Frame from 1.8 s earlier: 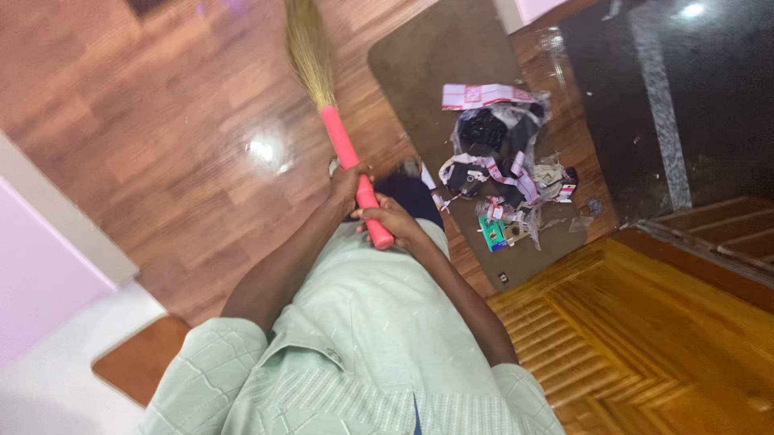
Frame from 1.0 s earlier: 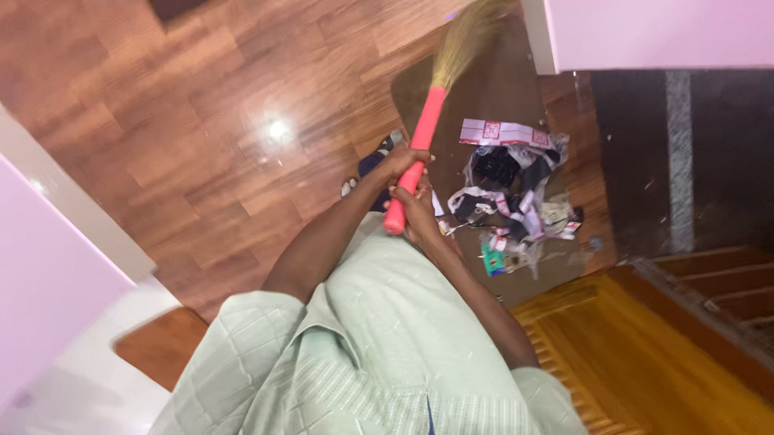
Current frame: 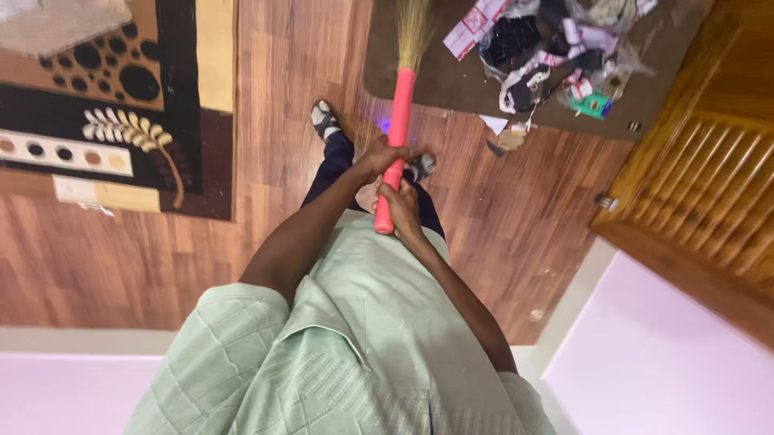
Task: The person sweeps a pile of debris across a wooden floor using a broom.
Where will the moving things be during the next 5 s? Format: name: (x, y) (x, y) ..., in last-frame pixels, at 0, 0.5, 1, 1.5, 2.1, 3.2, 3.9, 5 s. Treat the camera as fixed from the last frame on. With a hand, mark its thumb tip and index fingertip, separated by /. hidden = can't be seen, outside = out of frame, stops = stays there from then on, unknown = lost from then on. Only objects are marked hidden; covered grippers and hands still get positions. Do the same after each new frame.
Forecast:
grass broom with pink handle: (403, 97) (367, 173) (445, 256) (418, 322) (440, 228) (531, 214) (511, 217) (540, 248)
left hand: (409, 154)/(407, 150) (382, 209)/(376, 213) (413, 285)/(408, 281) (391, 317)/(390, 312) (403, 250)/(397, 247) (484, 237)/(480, 234) (481, 224)/(473, 226) (502, 250)/(494, 251)
right hand: (380, 188)/(381, 182) (358, 242)/(356, 240) (392, 318)/(390, 309) (396, 328)/(392, 320) (390, 280)/(385, 271) (480, 278)/(475, 268) (489, 224)/(482, 219) (529, 259)/(518, 254)

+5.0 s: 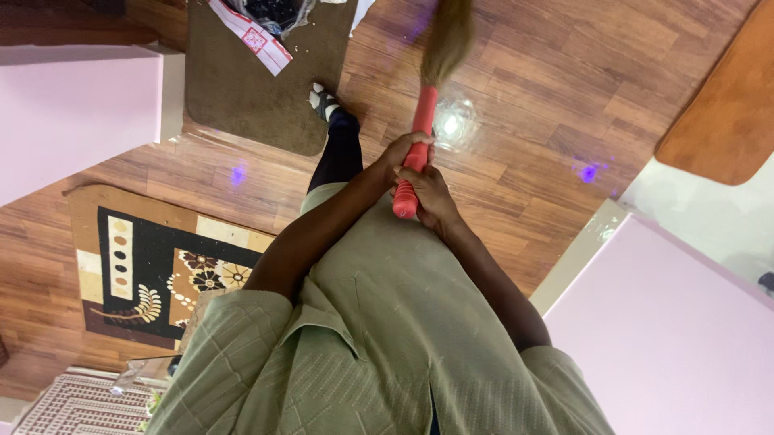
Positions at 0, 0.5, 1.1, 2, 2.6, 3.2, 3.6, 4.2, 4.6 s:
grass broom with pink handle: (428, 99) (346, 103) (368, 76) (370, 69) (294, 68) outside outside outside outside
left hand: (430, 138)/(432, 144) (363, 128)/(366, 134) (395, 119)/(398, 123) (403, 115)/(406, 117) (333, 101)/(340, 109) (345, 52)/(349, 65) outside/(405, 11) outside outside
right hand: (398, 167)/(399, 165) (347, 161)/(350, 157) (395, 179)/(397, 147) (405, 187)/(410, 145) (324, 154)/(325, 129) (320, 114)/(327, 79) (335, 41)/(347, 18) outside outside

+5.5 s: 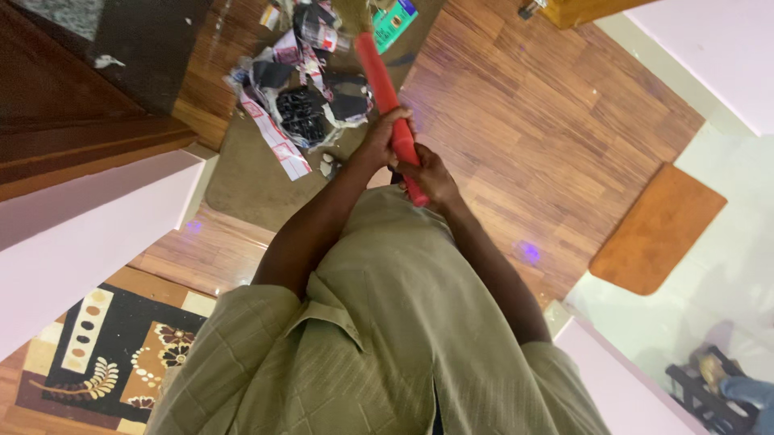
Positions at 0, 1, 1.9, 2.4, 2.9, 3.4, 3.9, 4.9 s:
grass broom with pink handle: (374, 66) (346, 6) (357, 45) (439, 53) (389, 72) (357, 35) (432, 89) (454, 6)
left hand: (407, 112)/(406, 116) (389, 50)/(391, 54) (391, 77)/(394, 86) (460, 114)/(457, 121) (401, 103)/(403, 111) (402, 88)/(403, 94) (471, 141)/(471, 158) (475, 64)/(474, 72)
right hand: (391, 167)/(391, 155) (407, 91)/(401, 79) (402, 120)/(401, 110) (450, 144)/(452, 133) (391, 142)/(394, 141) (410, 134)/(409, 108) (469, 169)/(469, 166) (468, 98)/(476, 73)

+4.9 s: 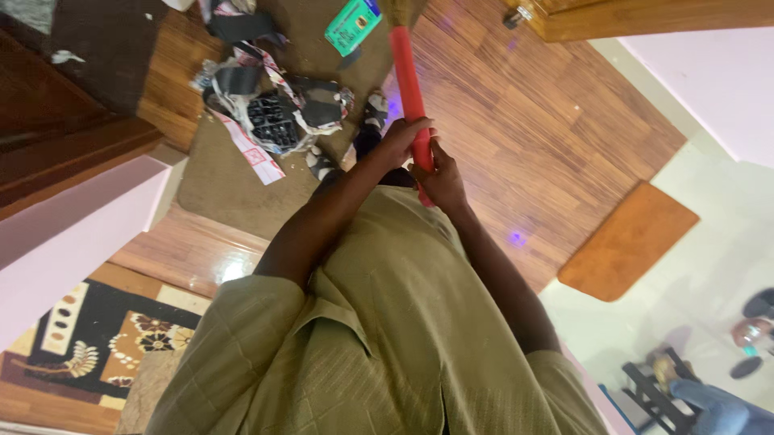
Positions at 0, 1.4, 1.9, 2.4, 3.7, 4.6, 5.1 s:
grass broom with pink handle: (405, 66) (217, 157) (287, 241) (301, 288) (252, 110) (275, 141) (267, 156)
left hand: (428, 119)/(430, 123) (300, 169)/(306, 169) (343, 229)/(347, 227) (341, 255)/(343, 256) (312, 104)/(317, 104) (325, 118)/(335, 121) (322, 140)/(327, 141)
right hand: (411, 167)/(422, 139) (316, 245)/(302, 210) (374, 287)/(363, 266) (362, 313)/(360, 299) (316, 159)/(303, 139) (332, 151)/(330, 146) (351, 206)/(336, 189)

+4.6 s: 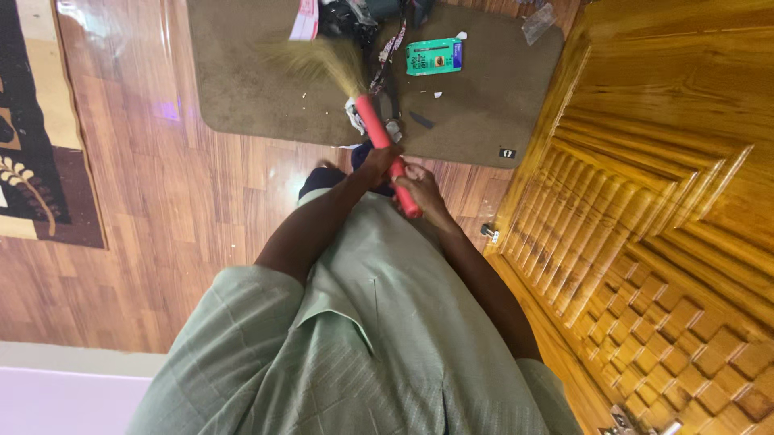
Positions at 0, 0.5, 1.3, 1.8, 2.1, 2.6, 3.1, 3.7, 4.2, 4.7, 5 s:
grass broom with pink handle: (368, 111) (367, 123) (446, 159) (517, 97) (466, 139) (438, 188) (446, 187) (493, 105) (559, 29) (499, 134) (493, 168)
left hand: (401, 146)/(400, 154) (394, 161)/(391, 163) (495, 176)/(492, 184) (535, 129)/(524, 138) (494, 153)/(494, 151) (478, 178)/(481, 177) (499, 178)/(499, 183) (544, 116)/(544, 129) (595, 65)/(557, 65) (569, 137)/(563, 143) (557, 154)/(563, 161)
right hand: (394, 179)/(393, 171) (364, 223)/(369, 201) (491, 211)/(487, 208) (526, 186)/(526, 162) (517, 206)/(507, 186) (513, 237)/(496, 221) (522, 209)/(514, 206) (562, 142)/(554, 140) (591, 113)/(588, 103) (602, 179)/(585, 168) (583, 180)/(577, 182)

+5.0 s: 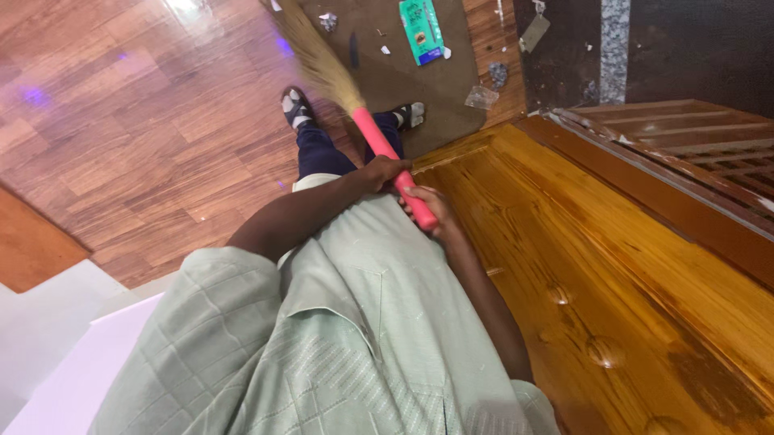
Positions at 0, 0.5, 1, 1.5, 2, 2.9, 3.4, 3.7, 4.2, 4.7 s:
grass broom with pink handle: (362, 116) (450, 84) (396, 89) (474, 66) (453, 82) (430, 130) (556, 79) (494, 43) (467, 56) outside
left hand: (410, 164)/(407, 174) (461, 125)/(447, 120) (425, 136)/(420, 144) (480, 115)/(468, 106) (463, 137)/(456, 144) (459, 168)/(454, 179) (518, 151)/(508, 143) (478, 124)/(471, 131) (452, 99)/(447, 107) (376, 14)/(373, 22)
right hand: (408, 192)/(402, 191) (435, 171)/(436, 160) (424, 164)/(421, 166) (460, 154)/(465, 142) (452, 166)/(449, 166) (456, 193)/(452, 197) (481, 171)/(483, 169) (468, 162)/(470, 153) (428, 109)/(418, 122) (328, 45)/(329, 52)

